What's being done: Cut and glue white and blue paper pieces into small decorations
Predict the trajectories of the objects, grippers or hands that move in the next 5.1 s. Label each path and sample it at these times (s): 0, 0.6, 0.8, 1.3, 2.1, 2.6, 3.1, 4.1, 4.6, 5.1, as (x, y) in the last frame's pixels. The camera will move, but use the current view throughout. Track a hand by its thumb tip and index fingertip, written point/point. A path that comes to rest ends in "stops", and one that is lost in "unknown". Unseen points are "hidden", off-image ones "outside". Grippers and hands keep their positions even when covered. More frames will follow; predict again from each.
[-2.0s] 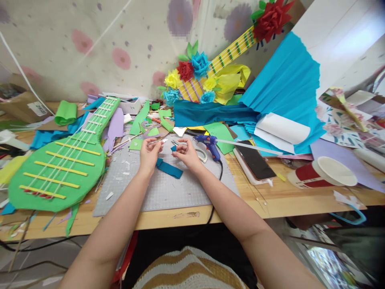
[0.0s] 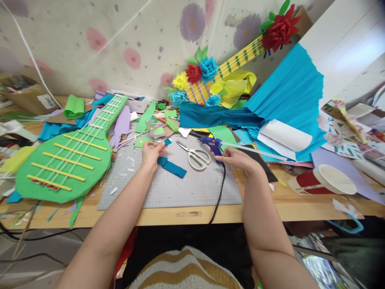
blue hot glue gun: (213, 144) (207, 141) (199, 147) (196, 149) (198, 147) (198, 148) (210, 144) (212, 145) stops
small blue and white paper piece: (167, 142) (174, 147) (174, 147) (175, 147) (176, 149) (176, 147) (174, 145) (170, 144) (171, 145) (174, 146)
left hand: (164, 143)/(153, 143) (172, 146)/(160, 145) (173, 146)/(160, 145) (173, 146)/(161, 145) (175, 148)/(164, 146) (174, 147)/(163, 146) (172, 145)/(161, 145) (169, 144)/(157, 145) (170, 144)/(156, 145) (170, 143)/(160, 143)
right hand: (213, 158)/(223, 160) (200, 146)/(200, 151) (192, 152)/(194, 156) (191, 155)/(191, 153) (191, 153)/(192, 153) (192, 155)/(192, 153) (202, 148)/(205, 152) (211, 156)/(222, 155) (169, 151)/(176, 142) (171, 151)/(179, 143)

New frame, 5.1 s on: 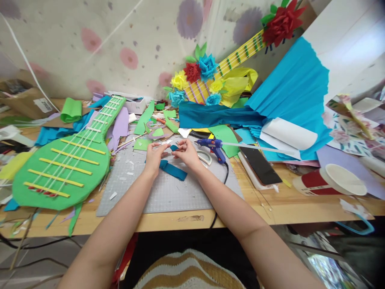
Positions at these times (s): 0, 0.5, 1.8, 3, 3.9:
white-handled scissors: (203, 157) (203, 157) (203, 157) (188, 160) (187, 160)
small blue and white paper piece: (174, 148) (173, 149) (163, 143) (171, 149) (169, 150)
left hand: (169, 144)/(159, 145) (170, 146)/(156, 144) (162, 144)/(151, 144) (170, 150)/(159, 146) (170, 149)/(158, 146)
right hand: (171, 153)/(179, 145) (169, 154)/(177, 145) (197, 158)/(197, 155) (185, 166)/(193, 162) (184, 168)/(193, 164)

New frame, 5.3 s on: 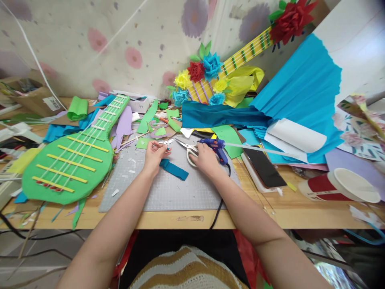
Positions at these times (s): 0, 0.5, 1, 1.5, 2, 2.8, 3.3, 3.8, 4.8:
white-handled scissors: (191, 150) (193, 149) (193, 149) (193, 149) (193, 149) (193, 149) (191, 152) (187, 155) (187, 159)
small blue and white paper piece: (168, 149) (175, 150) (175, 150) (176, 149) (175, 148) (170, 147) (167, 144) (166, 145) (170, 150)
left hand: (168, 146)/(159, 144) (174, 148)/(166, 143) (178, 151)/(167, 142) (173, 144)/(167, 139) (177, 148)/(176, 150) (171, 147)/(170, 148) (173, 145)/(169, 145) (168, 147)/(170, 144) (173, 151)/(175, 148)
right hand: (191, 155)/(196, 149) (182, 155)/(182, 154) (183, 156)/(183, 158) (185, 155)/(184, 157) (185, 154)/(184, 156) (203, 159)/(205, 163) (192, 155)/(196, 153) (181, 160)/(187, 150) (181, 164)/(189, 160)

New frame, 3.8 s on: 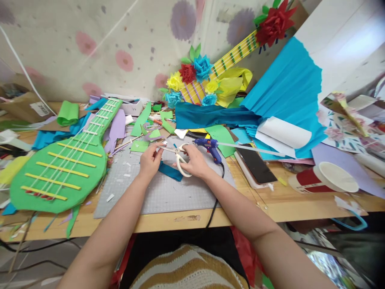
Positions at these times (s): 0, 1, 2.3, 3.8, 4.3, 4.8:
blue hot glue gun: (210, 144) (210, 144) (210, 144) (192, 149) stops
right hand: (176, 162)/(181, 152) (176, 165)/(184, 161) (212, 159)/(222, 160) (187, 154)/(193, 162) stops

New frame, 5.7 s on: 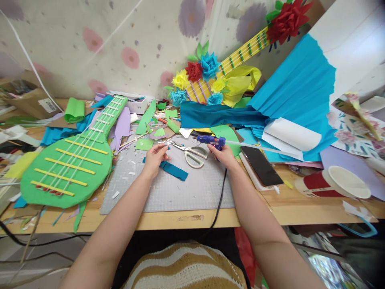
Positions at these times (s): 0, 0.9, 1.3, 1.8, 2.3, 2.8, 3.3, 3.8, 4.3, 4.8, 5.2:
small blue and white paper piece: (167, 145) (163, 144) (164, 144) (163, 148) (168, 148) (169, 148) (169, 150) (176, 146) (172, 149) (179, 149) hidden
left hand: (169, 146)/(167, 146) (164, 143)/(159, 143) (164, 144)/(162, 145) (163, 143)/(160, 148) (161, 142)/(167, 147) (167, 145)/(170, 151) (169, 146)/(168, 149) (158, 140)/(157, 140) (173, 147)/(171, 153) (162, 145)/(158, 149) (168, 152)/(165, 152)
right hand: (208, 145)/(209, 151) (210, 145)/(213, 146) (208, 148)/(213, 147) (194, 163)/(208, 167) (172, 158)/(173, 159) (173, 158)/(173, 159) (174, 158)/(173, 159) (179, 152)/(178, 153) (172, 155)/(173, 157) (182, 151)/(179, 148) (180, 152)/(179, 149)

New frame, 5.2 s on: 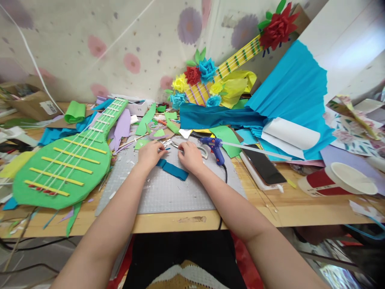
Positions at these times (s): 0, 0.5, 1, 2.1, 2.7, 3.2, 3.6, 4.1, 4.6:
white-handled scissors: (202, 151) (202, 151) (202, 151) (202, 151) (202, 151) (202, 151) (186, 152) (188, 152) (197, 151)
thin white paper stick: (165, 147) (164, 144) (162, 141) (164, 143) (166, 141) (167, 141) (165, 140) (157, 137) (147, 133)
left hand: (167, 151)/(164, 152) (163, 148)/(162, 149) (159, 144)/(160, 143) (161, 145)/(161, 145) (162, 144)/(164, 144) (164, 144)/(164, 144) (161, 141)/(162, 141) (156, 138)/(156, 137) (145, 136)/(145, 133)
right hand: (180, 152)/(178, 149) (186, 152)/(185, 148) (185, 153)/(186, 148) (187, 154)/(188, 150) (186, 151)/(185, 147) (191, 151)/(188, 150) (193, 154)/(191, 148) (189, 156)/(193, 149) (169, 161)/(174, 155)

